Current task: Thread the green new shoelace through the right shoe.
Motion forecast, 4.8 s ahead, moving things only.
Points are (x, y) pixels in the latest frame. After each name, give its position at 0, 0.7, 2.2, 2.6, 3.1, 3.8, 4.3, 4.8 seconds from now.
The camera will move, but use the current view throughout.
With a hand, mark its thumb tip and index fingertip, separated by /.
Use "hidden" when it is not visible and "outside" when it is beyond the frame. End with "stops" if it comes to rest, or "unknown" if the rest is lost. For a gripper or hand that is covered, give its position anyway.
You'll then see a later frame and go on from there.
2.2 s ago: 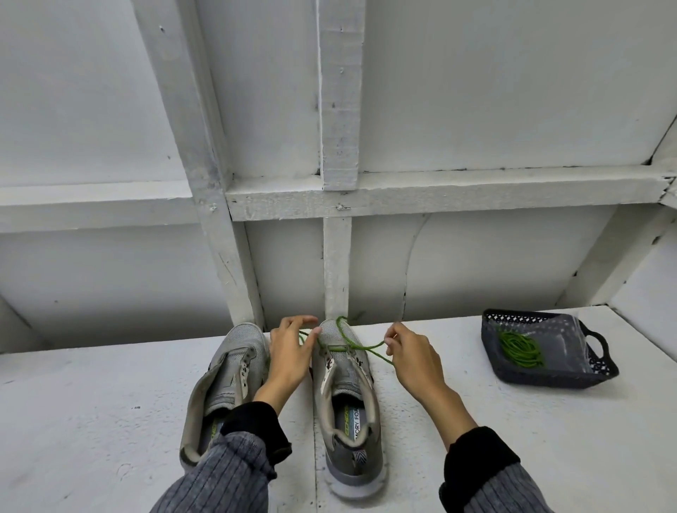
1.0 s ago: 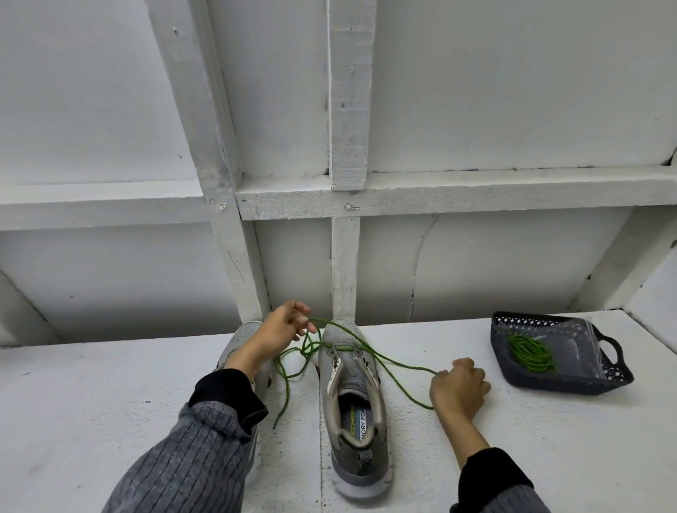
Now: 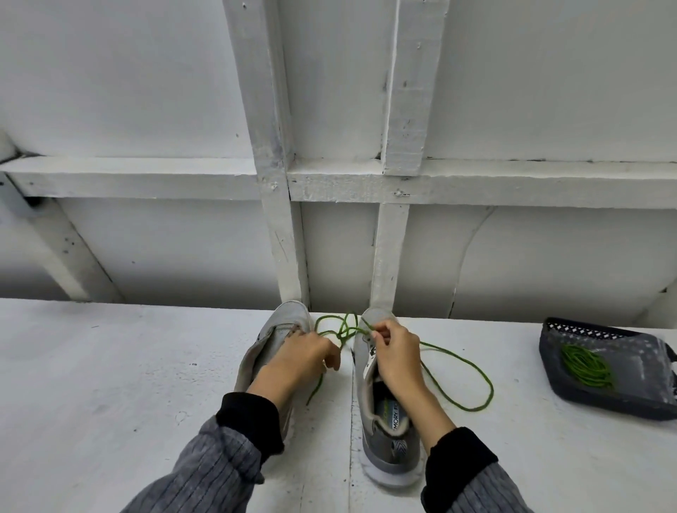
green shoelace: (354, 332) (359, 333) (399, 335) (401, 335) (401, 336) (405, 345) stops
left hand: (318, 355)/(338, 359) (328, 354)/(337, 360) (399, 332)/(402, 326) (400, 330)/(407, 329) (401, 331)/(407, 330) (400, 315)/(405, 323) (403, 321)/(405, 330) (407, 324)/(410, 331)
right hand: (375, 329)/(369, 326) (389, 329)/(389, 325) (406, 341)/(425, 338) (406, 346)/(429, 341) (406, 344)/(435, 343) (441, 334)/(438, 328) (423, 325)/(422, 317) (418, 321)/(417, 320)

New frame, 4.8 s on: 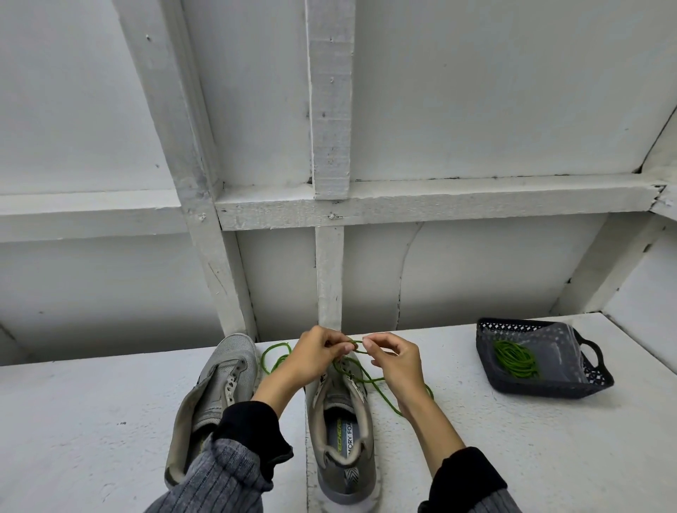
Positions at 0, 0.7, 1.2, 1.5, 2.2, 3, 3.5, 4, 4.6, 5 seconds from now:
green shoelace: (353, 362) (355, 361) (353, 363) (351, 360) (361, 349) (366, 314) (340, 317) (337, 295) (317, 273) (332, 272)
left hand: (353, 344)/(357, 350) (350, 343)/(353, 343) (352, 342)/(357, 347) (335, 320)/(338, 337) (350, 314)/(346, 333) (341, 307)/(342, 323) (325, 298)/(334, 309) (315, 268)/(325, 275) (294, 207)/(309, 211) (322, 208)/(334, 217)
right hand: (364, 339)/(363, 339) (372, 341)/(370, 340) (366, 335)/(364, 352) (426, 320)/(426, 330) (381, 324)/(372, 318) (432, 335)/(429, 340) (349, 366)/(356, 365) (352, 369)/(357, 366) stops

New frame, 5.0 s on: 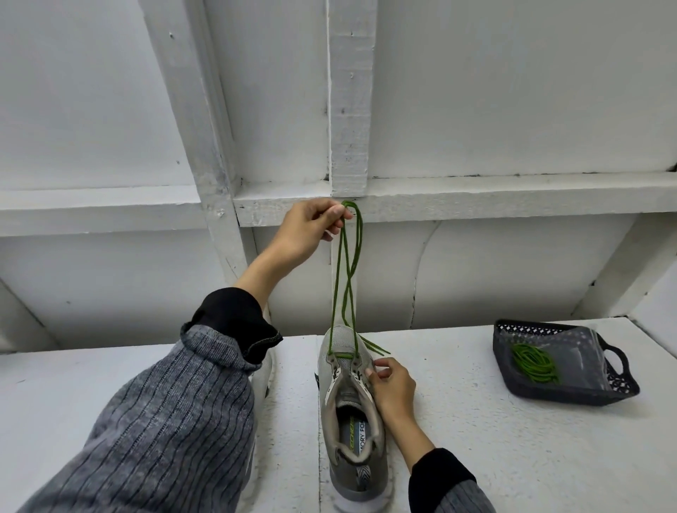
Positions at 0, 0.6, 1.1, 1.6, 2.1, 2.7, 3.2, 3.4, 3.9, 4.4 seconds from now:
green shoelace: (348, 270) (344, 268) (352, 272) (355, 339) (346, 343) (370, 353) (375, 352) (376, 353) (379, 359) (375, 355)
left hand: (339, 206)/(352, 215) (337, 198)/(344, 211) (356, 199)/(366, 207) (338, 331)/(337, 337) (300, 301)/(306, 307) (294, 290)/(298, 294) (296, 315)/(300, 320) (319, 317)/(321, 320) (334, 334)/(337, 335) (314, 314)/(317, 302)
right hand: (368, 369)/(371, 366) (372, 371)/(375, 371) (373, 371)/(375, 371) (380, 364)/(381, 357) (370, 321)/(370, 330) (493, 295)/(479, 300) (425, 382)/(461, 379) (411, 352)/(418, 341) (417, 356)/(410, 349) (380, 314)/(380, 310)

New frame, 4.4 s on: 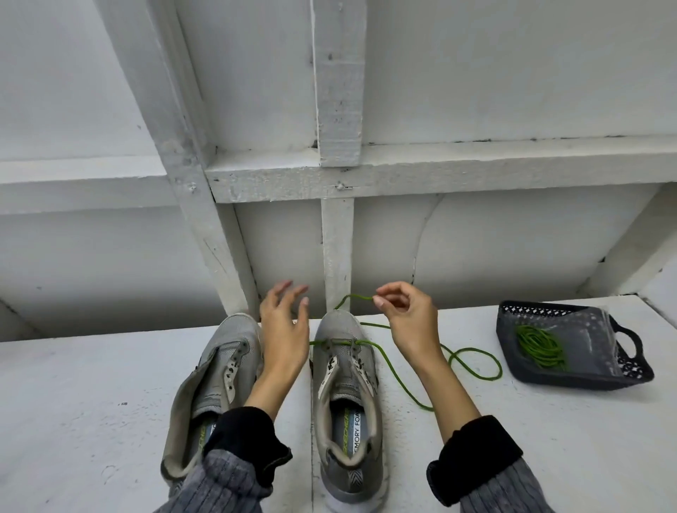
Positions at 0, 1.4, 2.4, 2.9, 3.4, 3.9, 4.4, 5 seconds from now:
green shoelace: (370, 343) (354, 343) (354, 343) (372, 350) (356, 345) (348, 346) (369, 350) (351, 346)
left hand: (303, 298)/(306, 286) (343, 345)/(343, 351) (355, 349)/(356, 350) (348, 347)/(350, 344) (349, 346)/(351, 348) (347, 347)/(345, 336) (343, 349)/(322, 324) (340, 354)/(318, 333)
right hand: (376, 299)/(376, 295) (368, 356)/(361, 357) (364, 341)/(362, 343) (396, 297)/(392, 302) (369, 353)/(366, 345) (364, 340)/(360, 345) (390, 282)/(393, 293) (364, 349)/(364, 360)

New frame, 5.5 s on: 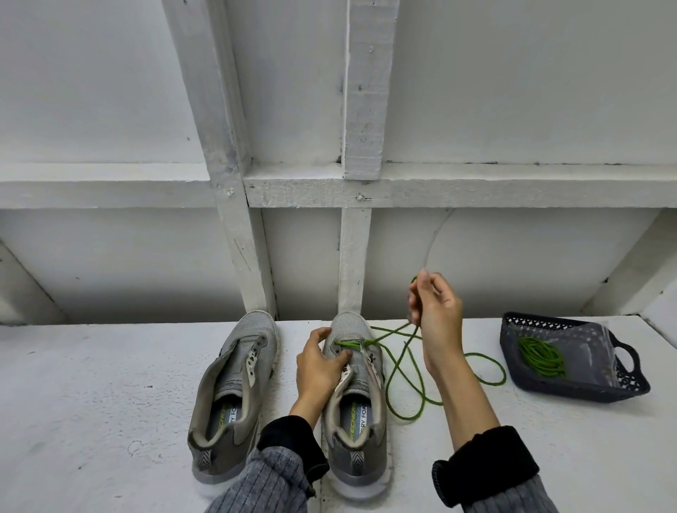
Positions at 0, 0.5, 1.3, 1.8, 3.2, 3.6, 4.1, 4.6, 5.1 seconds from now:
green shoelace: (389, 341) (370, 347) (405, 371) (419, 378) (365, 347) (357, 351) (354, 353) (442, 381) (357, 355)
left hand: (349, 352)/(335, 331) (347, 352)/(344, 338) (347, 351)/(344, 337) (348, 352)/(346, 339) (345, 348)/(333, 339) (351, 347)/(345, 362) (338, 362)/(338, 369) (339, 352)/(343, 355) (293, 317)/(300, 318)
right hand: (422, 271)/(411, 292) (384, 344)/(389, 368) (445, 378)/(439, 381) (472, 376)/(475, 372) (375, 313)/(371, 311) (365, 349)/(363, 351) (360, 359)/(357, 362) (352, 355)/(348, 359) (370, 361)/(387, 374)

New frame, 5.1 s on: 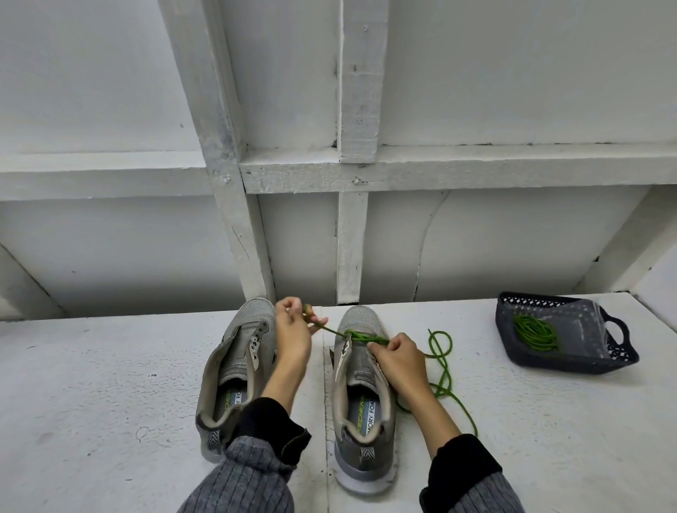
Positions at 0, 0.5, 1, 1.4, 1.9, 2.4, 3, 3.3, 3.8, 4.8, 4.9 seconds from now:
green shoelace: (358, 336) (365, 337) (358, 332) (364, 331) (365, 332) (358, 330) (362, 332) (363, 331) (379, 341) (359, 332) (355, 332)
left hand: (293, 302)/(301, 302) (338, 332)/(339, 341) (304, 297)/(307, 306) (330, 319)/(336, 324) (334, 323)/(333, 326) (274, 306)/(278, 306) (335, 338)/(336, 339) (336, 335)/(334, 337) (337, 334)/(339, 333) (305, 329)/(315, 334) (303, 334)/(314, 330)
right hand: (371, 342)/(387, 354) (380, 348)/(381, 362) (383, 342)/(376, 350) (383, 342)/(376, 349) (383, 342)/(375, 348) (383, 342)/(375, 349) (389, 333)/(383, 326) (391, 330)/(389, 332) (442, 355)/(445, 345) (378, 327)/(388, 331) (367, 333)/(384, 337)

